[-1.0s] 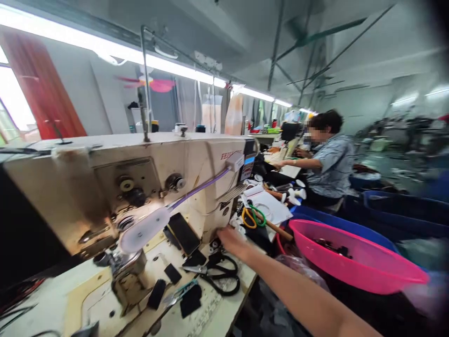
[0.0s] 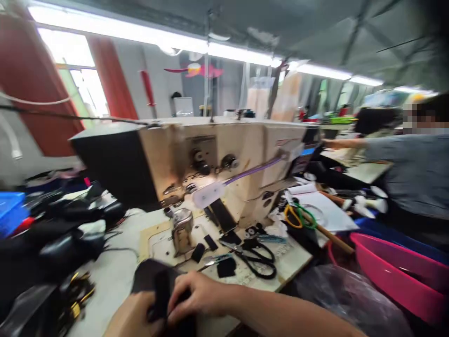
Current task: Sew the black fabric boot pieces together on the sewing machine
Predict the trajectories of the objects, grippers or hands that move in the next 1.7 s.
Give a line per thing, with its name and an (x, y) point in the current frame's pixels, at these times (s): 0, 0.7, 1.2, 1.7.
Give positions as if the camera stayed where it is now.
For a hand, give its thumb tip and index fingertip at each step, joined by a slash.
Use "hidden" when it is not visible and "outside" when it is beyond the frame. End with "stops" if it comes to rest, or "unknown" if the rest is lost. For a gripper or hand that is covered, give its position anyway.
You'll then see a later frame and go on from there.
black fabric boot piece: (158, 295) outside (163, 336) (162, 314)
black fabric strip: (161, 292) (163, 285) (161, 283) (156, 270)
left hand: (171, 300)/(165, 297) (157, 312)/(156, 314) (159, 304)/(154, 313) (161, 285)/(154, 290)
right hand: (161, 327)/(163, 315) (171, 302)/(172, 287) (169, 299)/(170, 284) (180, 285)/(169, 273)

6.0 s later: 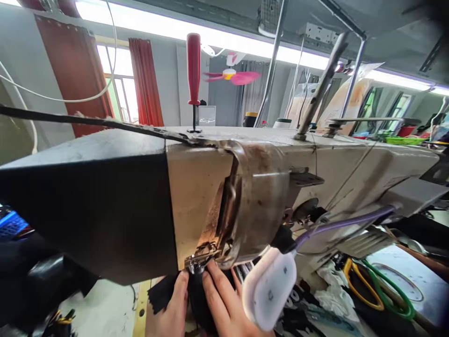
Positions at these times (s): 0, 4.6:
black fabric boot piece: (200, 304) outside
left hand: (186, 266)/(184, 280) outside

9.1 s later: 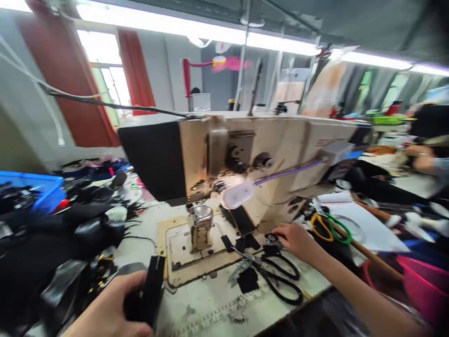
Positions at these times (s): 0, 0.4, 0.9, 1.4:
black fabric strip: hidden (151, 293) (152, 283) (153, 285)
right hand: (271, 239)/(267, 242) outside/(164, 330) (159, 303)/(157, 292) (155, 304)/(159, 294)

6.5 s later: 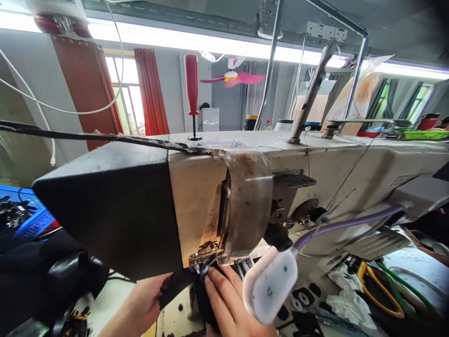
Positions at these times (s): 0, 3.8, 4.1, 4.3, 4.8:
black fabric boot piece: (202, 304) outside outside outside outside
black fabric strip: (174, 286) hidden outside outside outside
right hand: (218, 306)/(201, 280) outside outside outside outside

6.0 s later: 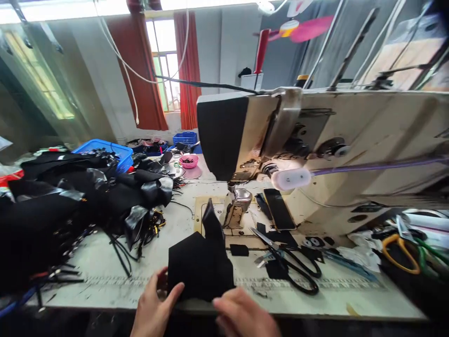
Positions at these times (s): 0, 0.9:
black fabric boot piece: (201, 262) (190, 237)
left hand: (180, 279)/(171, 271) (168, 246)/(176, 253)
right hand: (227, 305)/(213, 294) (184, 263)/(185, 273)

